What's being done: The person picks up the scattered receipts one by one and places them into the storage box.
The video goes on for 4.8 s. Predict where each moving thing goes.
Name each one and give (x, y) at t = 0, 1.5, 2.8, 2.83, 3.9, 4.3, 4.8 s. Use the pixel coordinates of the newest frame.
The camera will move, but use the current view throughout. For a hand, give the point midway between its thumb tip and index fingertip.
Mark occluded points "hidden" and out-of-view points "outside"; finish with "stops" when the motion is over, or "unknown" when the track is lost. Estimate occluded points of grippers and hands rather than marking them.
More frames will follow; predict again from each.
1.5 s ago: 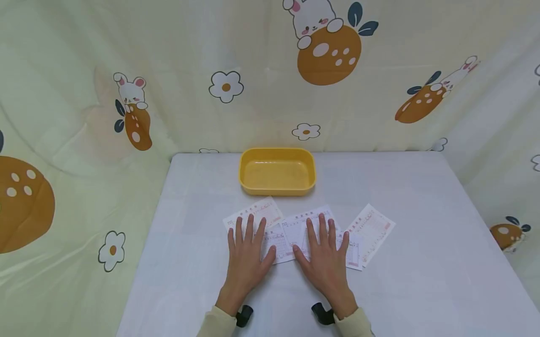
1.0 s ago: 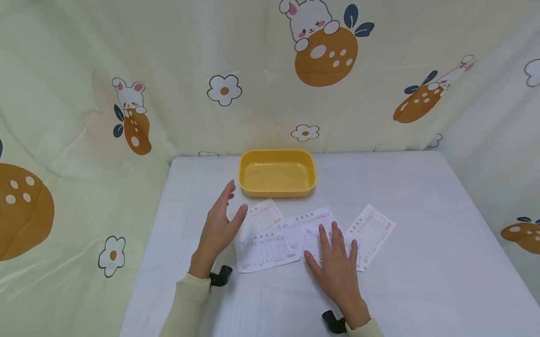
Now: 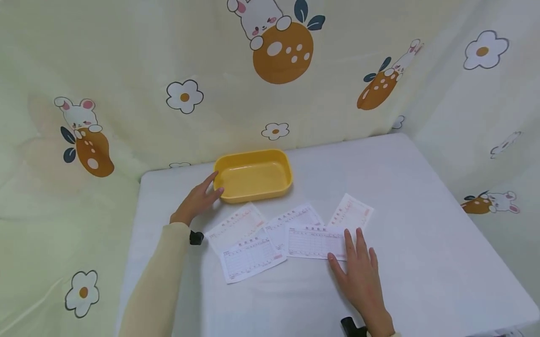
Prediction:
white paper receipt: (316, 242) (316, 242) (316, 240) (317, 240) (319, 231) (315, 207) (298, 173)
right hand: (345, 241) (354, 221) (347, 228) (348, 228) (355, 218) (354, 197) (337, 163)

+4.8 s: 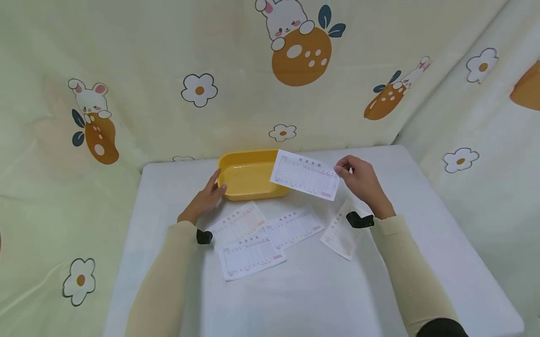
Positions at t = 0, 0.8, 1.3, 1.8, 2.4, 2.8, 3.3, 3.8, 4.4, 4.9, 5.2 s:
white paper receipt: (305, 175) (259, 169) (255, 174) (257, 179) (254, 185) stops
right hand: (344, 168) (291, 156) (283, 161) (282, 165) (288, 164) (318, 163) (344, 173) (352, 191) (353, 202) (355, 205) (359, 206)

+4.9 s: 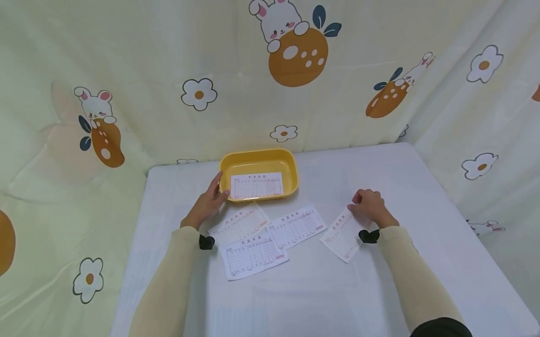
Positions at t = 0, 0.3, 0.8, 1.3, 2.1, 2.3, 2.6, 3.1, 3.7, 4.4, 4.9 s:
white receipt with red print: (347, 233) (345, 232) (347, 228) (351, 224) (352, 209) (343, 202) (331, 194) (306, 185) (280, 177) (258, 169) (249, 179)
right hand: (358, 204) (361, 205) (365, 200) (370, 194) (374, 178) (368, 173) (358, 166) (335, 158) (310, 152) (290, 150) (277, 157)

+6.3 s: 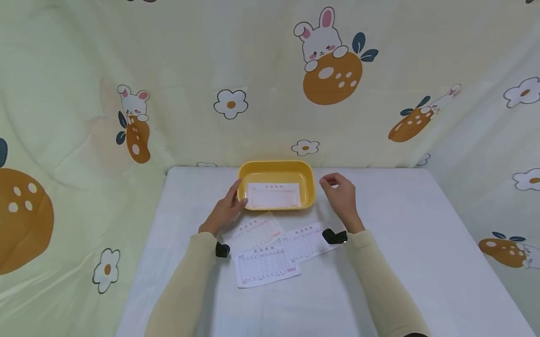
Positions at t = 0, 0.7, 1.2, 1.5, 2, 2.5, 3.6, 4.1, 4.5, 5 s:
white paper receipt: (307, 242) (307, 242) (307, 242) (307, 242) (307, 242) (309, 241) (310, 241) (311, 241) (317, 236) (318, 223)
right hand: (329, 178) (347, 193) (343, 201) (340, 206) (334, 216) (332, 220) (335, 221) (338, 221) (345, 216) (347, 206)

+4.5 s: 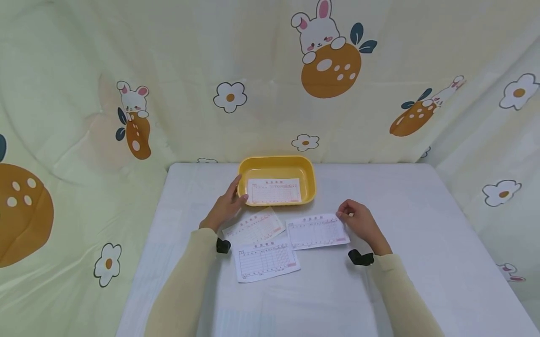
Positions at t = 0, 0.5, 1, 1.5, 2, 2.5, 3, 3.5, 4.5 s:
white paper receipt: (317, 231) (319, 219) (311, 205) (296, 189) (285, 179) (267, 189) (267, 189) (272, 191) (273, 190)
right hand: (345, 211) (348, 201) (344, 189) (329, 173) (316, 166) (296, 174) (295, 174) (299, 173) (309, 190)

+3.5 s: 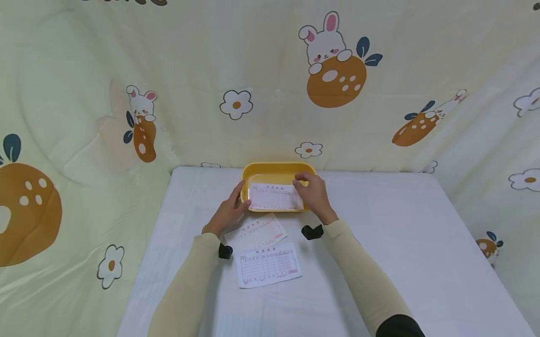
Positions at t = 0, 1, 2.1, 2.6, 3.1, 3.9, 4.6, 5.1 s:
white paper receipt: (268, 265) (268, 265) (268, 265) (268, 265) (267, 264) (270, 256) (275, 254) (277, 246)
right hand: (302, 179) (312, 196) (301, 238) (299, 242) (299, 242) (303, 237) (308, 234) (311, 229)

